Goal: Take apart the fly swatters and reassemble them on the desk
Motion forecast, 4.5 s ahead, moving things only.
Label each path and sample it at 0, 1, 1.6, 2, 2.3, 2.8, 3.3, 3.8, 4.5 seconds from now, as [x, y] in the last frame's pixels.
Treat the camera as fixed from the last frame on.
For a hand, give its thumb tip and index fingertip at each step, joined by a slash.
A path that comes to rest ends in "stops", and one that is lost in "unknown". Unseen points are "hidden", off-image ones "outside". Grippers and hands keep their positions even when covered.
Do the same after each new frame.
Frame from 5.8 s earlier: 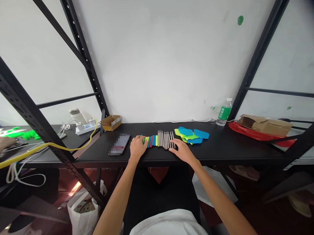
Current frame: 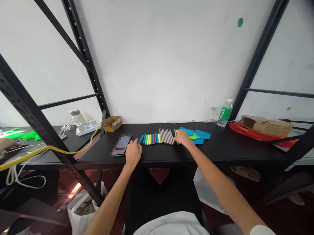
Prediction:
blue plastic handle: [141, 140] [154, 150] [154, 149] [155, 148] [154, 149] [155, 149] [154, 147] stops
metal telescopic rod: [176, 134] [175, 143] [172, 142] [171, 144] [170, 144] [171, 143] [171, 143] [171, 143] [168, 144]
left hand: [138, 144]/[138, 139] [150, 151]/[152, 150] [150, 152]/[152, 150] [150, 152]/[153, 149] [150, 152]/[153, 149] [150, 151]/[153, 149] [149, 150]/[152, 147] [147, 146]/[150, 146] [144, 143]/[147, 144]

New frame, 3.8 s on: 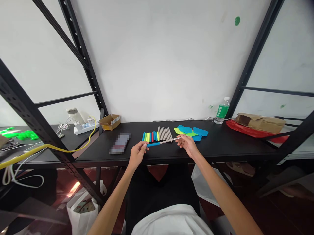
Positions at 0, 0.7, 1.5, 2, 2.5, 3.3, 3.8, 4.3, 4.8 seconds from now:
left hand: [146, 144]/[149, 144] [143, 141]/[146, 142] [143, 144]/[143, 140] [144, 144]/[143, 142] [145, 144]/[145, 144] [147, 145]/[148, 148] stops
right hand: [181, 136]/[178, 137] [177, 140]/[176, 139] [176, 139]/[174, 140] [175, 139]/[176, 145] [174, 141]/[174, 143] [173, 144]/[172, 142] [173, 145]/[172, 143] stops

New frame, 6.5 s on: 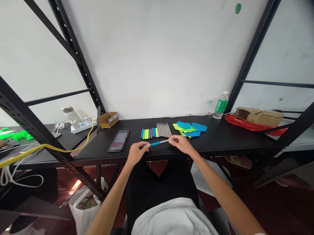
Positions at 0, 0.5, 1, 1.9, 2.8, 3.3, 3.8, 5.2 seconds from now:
blue plastic handle: [154, 144] [153, 143] [152, 142] [148, 143] [149, 143] [148, 143] [148, 143] [145, 142]
metal telescopic rod: [166, 140] [165, 141] [166, 139] [163, 138] [164, 138] [163, 139] [162, 138] [161, 137]
blue fly swatter head: [184, 125] [184, 125] [184, 125] [184, 125] [185, 125] [184, 124] [178, 128] [179, 129]
left hand: [149, 145]/[150, 146] [149, 144]/[149, 143] [147, 141]/[148, 147] [147, 141]/[146, 149] [147, 142]/[147, 149] [147, 142]/[147, 149] [146, 141]/[145, 148] [144, 140]/[144, 147]
right hand: [170, 141]/[168, 141] [170, 139]/[170, 146] [173, 137]/[169, 136] [182, 133]/[181, 127] [189, 129]/[189, 127] [182, 130]/[187, 128] [181, 129]/[182, 130] [181, 130]/[185, 126]

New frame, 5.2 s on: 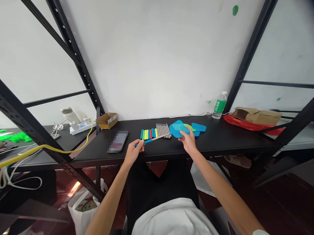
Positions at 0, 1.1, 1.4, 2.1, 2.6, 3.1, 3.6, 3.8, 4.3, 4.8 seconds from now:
blue plastic handle: [145, 142] [144, 143] [143, 143] [142, 143] [141, 143] [140, 142] [167, 140] [189, 139] [225, 136] [224, 136]
metal telescopic rod: [160, 137] [159, 138] [159, 137] [158, 137] [156, 138] [156, 136] [180, 127] [214, 120] [222, 130] [221, 129]
blue fly swatter head: [178, 129] [175, 130] [176, 129] [175, 131] [173, 131] [173, 128] [196, 111] [210, 106] [219, 121] [217, 120]
left hand: [144, 141]/[144, 148] [144, 142]/[143, 148] [144, 143]/[143, 146] [144, 142]/[143, 143] [143, 142]/[143, 144] [141, 140]/[141, 140] [156, 143]/[157, 142] [146, 144]/[146, 139] [147, 147]/[146, 140] [147, 147]/[144, 138]
right hand: [180, 130]/[185, 126] [180, 130]/[182, 129] [180, 130]/[181, 129] [178, 131]/[180, 127] [176, 132]/[177, 129] [175, 133]/[176, 128] [175, 129]/[172, 129] [209, 123]/[207, 122] [221, 135]/[222, 131] [221, 135]/[223, 131]

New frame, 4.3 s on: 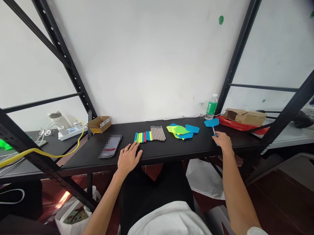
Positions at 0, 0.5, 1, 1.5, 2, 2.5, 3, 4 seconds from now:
blue fly swatter head: [211, 122] [209, 122] [204, 123] stops
blue plastic handle: [136, 137] [136, 137] [131, 140] [128, 141] [128, 144] [132, 149] [136, 150] [139, 150]
metal telescopic rod: [163, 133] [163, 133] [163, 133] [163, 133] [164, 132] [165, 133] [169, 136] [165, 136]
left hand: [141, 151]/[140, 144] [141, 151]/[138, 141] [141, 151]/[136, 140] [141, 150]/[136, 141] [139, 149]/[136, 145] [132, 150]/[135, 145] [136, 150]/[137, 148] [142, 150]/[143, 147]
right hand: [213, 136]/[214, 132] [213, 136]/[215, 132] [212, 132]/[212, 129] [171, 138]/[167, 134] [167, 142]/[164, 140] [167, 141]/[167, 142] [172, 142]/[172, 142] [171, 134]/[170, 135]

